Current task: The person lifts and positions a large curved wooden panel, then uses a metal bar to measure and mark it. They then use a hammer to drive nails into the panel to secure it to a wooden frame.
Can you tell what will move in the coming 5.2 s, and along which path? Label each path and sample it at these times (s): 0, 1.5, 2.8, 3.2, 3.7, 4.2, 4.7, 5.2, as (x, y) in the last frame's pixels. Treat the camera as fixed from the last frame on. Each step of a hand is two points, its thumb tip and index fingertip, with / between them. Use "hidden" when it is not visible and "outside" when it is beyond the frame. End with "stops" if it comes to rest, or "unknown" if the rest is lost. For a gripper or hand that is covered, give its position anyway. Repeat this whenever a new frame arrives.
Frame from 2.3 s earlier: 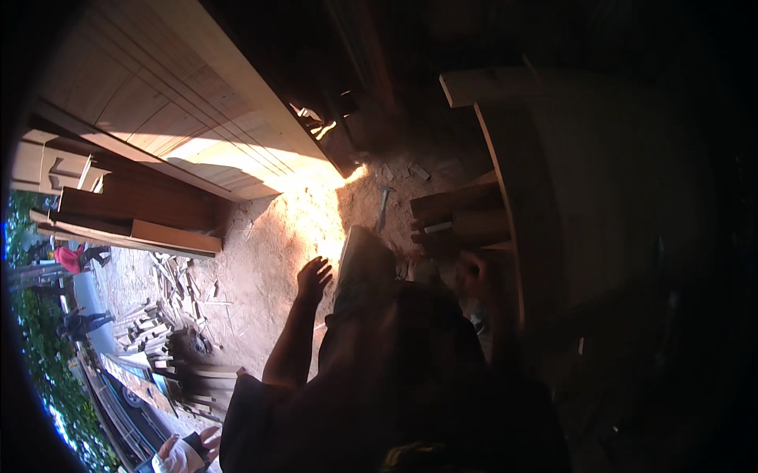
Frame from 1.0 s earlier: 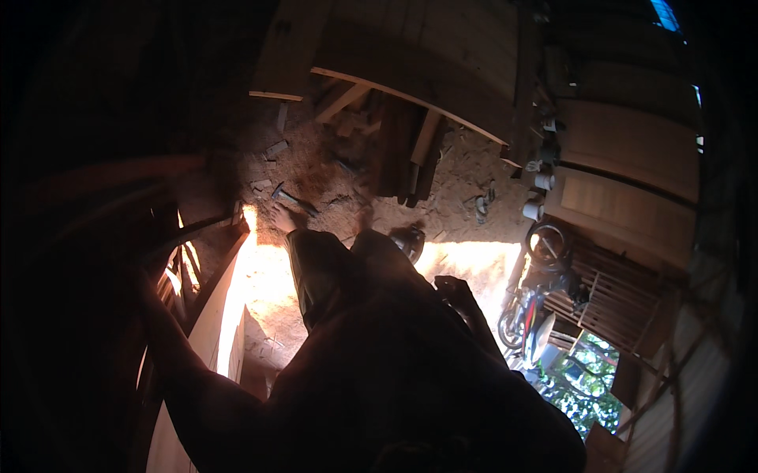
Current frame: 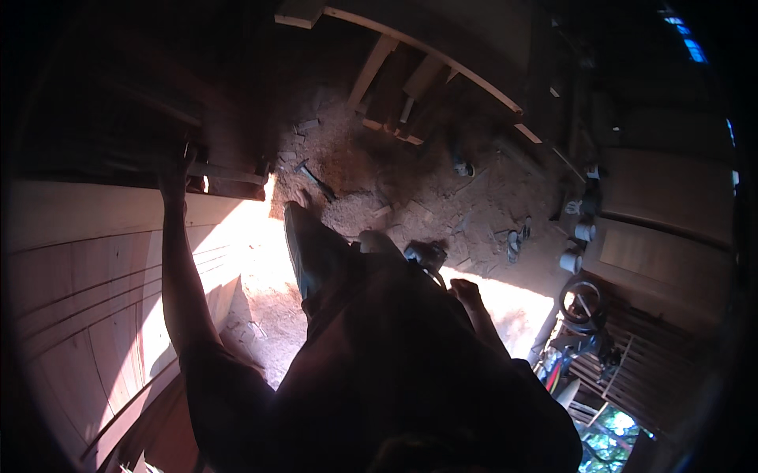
long metal bar clamp: (178, 160) (479, 73) (445, 74) (434, 10) (427, 12) (450, 28) (447, 27) (432, 35)
left hand: (187, 154)/(177, 149) (461, 180)/(472, 152) (418, 16)/(416, 19) outside (390, 0)/(360, 1) outside outside (390, 65)/(380, 57)
right hand: (451, 279)/(448, 280) (410, 243)/(421, 229) (518, 191)/(528, 184) (520, 99)/(525, 96) (522, 79)/(522, 70) (543, 104)/(543, 83) (536, 101)/(537, 84) (541, 103)/(544, 88)

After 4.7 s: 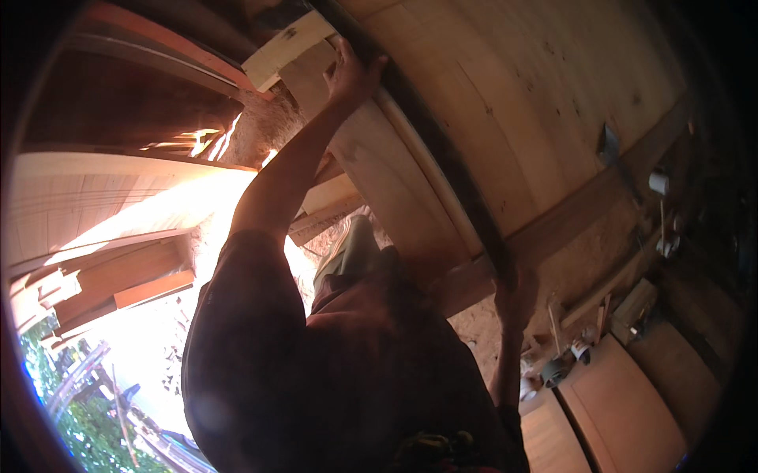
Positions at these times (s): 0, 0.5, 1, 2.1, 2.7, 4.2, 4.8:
long metal bar clamp: (432, 136) (456, 128) (470, 131) (476, 147) (464, 137) (452, 165) (420, 121)
short wide wooden block: hidden hidden hidden (334, 138) (294, 149) (436, 217) (436, 217)
narrow flat wooden block: hidden hidden hidden hidden hidden (318, 156) (302, 178)
left hand: (374, 62)/(342, 41) (350, 147)/(359, 130) (366, 154)/(374, 133) (337, 135)/(347, 122) (271, 168)/(278, 149) (311, 176)/(311, 170) (284, 204)/(280, 194)
right hand: (496, 279)/(520, 263) (507, 283)/(528, 272) (510, 287)/(531, 273) (511, 286)/(528, 270) (507, 280)/(526, 265) (496, 291)/(527, 280) (494, 295)/(523, 283)

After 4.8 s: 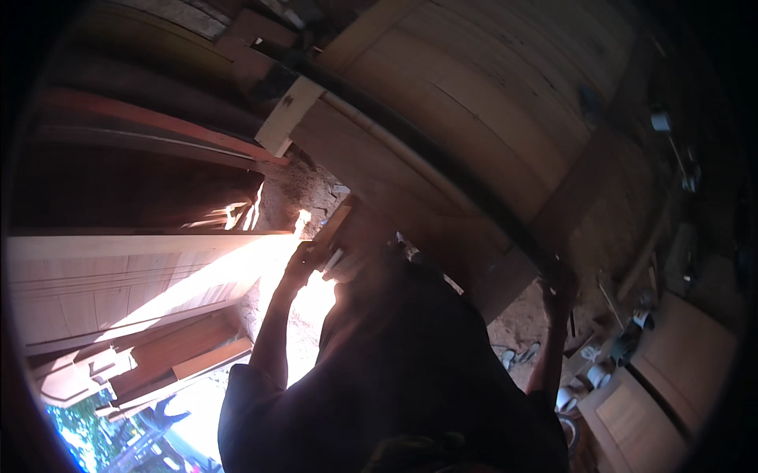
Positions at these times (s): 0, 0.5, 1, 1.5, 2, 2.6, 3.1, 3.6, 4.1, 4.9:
long metal bar clamp: (420, 148) (445, 178) (453, 191) (456, 197) (450, 189) (446, 187) (448, 182) (448, 179) (447, 177) (439, 148)
narrow flat wooden block: (333, 227) (303, 198) (435, 134) (436, 145) (431, 130) (423, 121) (425, 119) (426, 124) (414, 129) (356, 173)
left hand: (323, 253)/(317, 246) (300, 225)/(303, 216) (424, 159)/(414, 130) (421, 167)/(418, 133) (416, 156)/(411, 124) (409, 148)/(398, 109) (411, 149)/(399, 109) (413, 151)/(401, 118) (409, 159)/(392, 138) (351, 220)/(347, 203)
right hand: (537, 283)/(560, 262) (541, 284)/(561, 266) (560, 270)/(556, 273) (574, 281)/(572, 286) (588, 294)/(577, 282) (542, 294)/(547, 286) (538, 287)/(542, 287) (543, 295)/(543, 283) (563, 297)/(556, 280) (567, 325)/(572, 316)

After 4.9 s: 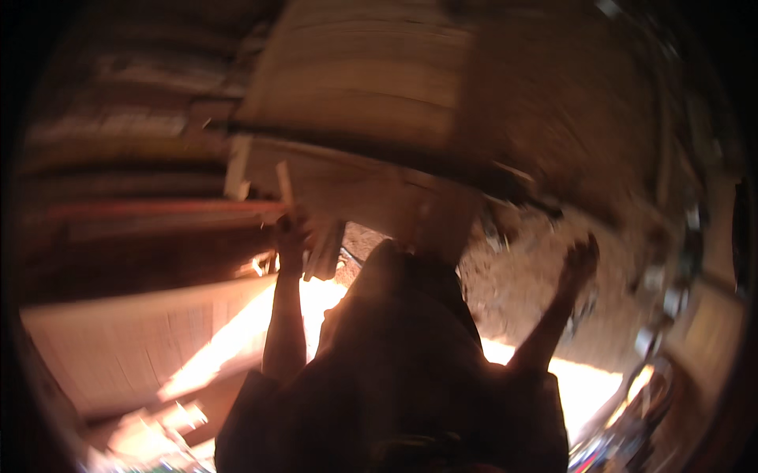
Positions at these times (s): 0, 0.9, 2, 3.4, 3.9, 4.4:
long metal bar clamp: (379, 151) (379, 151) (389, 126) (372, 131) (377, 132) (332, 132)
narrow flat wooden block: (285, 189) (265, 255) (272, 123) (244, 185) (241, 157) (238, 154)
left hand: (298, 227)/(292, 216) (276, 264)/(286, 266) (282, 137)/(261, 135) (246, 178)/(248, 176) (242, 145)/(251, 141) (239, 144)/(249, 141)
right hand: (582, 240)/(585, 228) (307, 211)/(309, 193) (457, 174)/(468, 152) (462, 178)/(473, 157) (455, 181)/(462, 160) (326, 155)/(329, 124)

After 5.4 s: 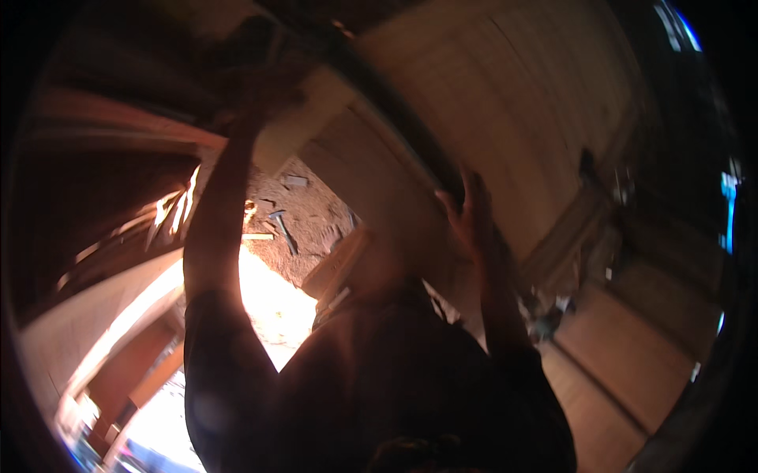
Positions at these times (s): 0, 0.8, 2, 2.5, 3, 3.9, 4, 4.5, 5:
long metal bar clamp: (420, 148) (476, 220) (487, 244) (485, 245) (487, 246) (473, 226) (468, 221) (484, 241) (496, 253)
short wide wooden block: hidden (479, 275) (494, 302) (503, 312) (502, 311) (489, 304) (488, 303) (481, 299) (471, 289)
left hand: (292, 93)/(296, 71) (350, 132)/(346, 114) (500, 288)/(526, 265) (496, 281)/(525, 262) (496, 282)/(523, 264) (500, 287)/(527, 271) (500, 288)/(526, 270) (496, 288)/(522, 267) (493, 288)/(523, 269)
right hand: (444, 192)/(467, 169) (451, 265)/(460, 248) (484, 289)/(483, 279) (503, 310)/(502, 305) (469, 313)/(472, 305) (465, 286)/(466, 275) (462, 283)/(465, 271) (472, 287)/(468, 278) (478, 272)/(467, 258)

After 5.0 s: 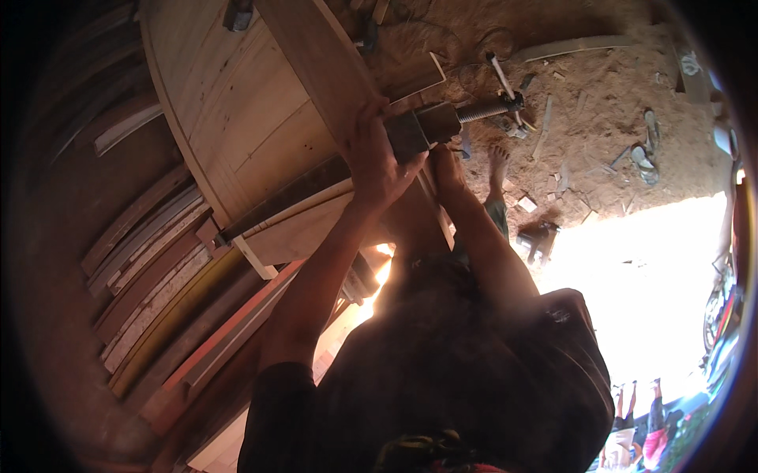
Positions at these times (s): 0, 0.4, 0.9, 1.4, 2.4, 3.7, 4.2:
left hand: (420, 154)/(386, 105) (415, 154)/(385, 106) (410, 151)/(380, 103) (417, 155)/(382, 106) (413, 152)/(385, 105) (430, 140)/(394, 96) (422, 147)/(387, 101)
right hand: (439, 135)/(419, 138) (452, 143)/(425, 146) (461, 143)/(432, 143) (452, 135)/(429, 141) (441, 142)/(415, 142) (514, 124)/(527, 107) (495, 90)/(492, 80)

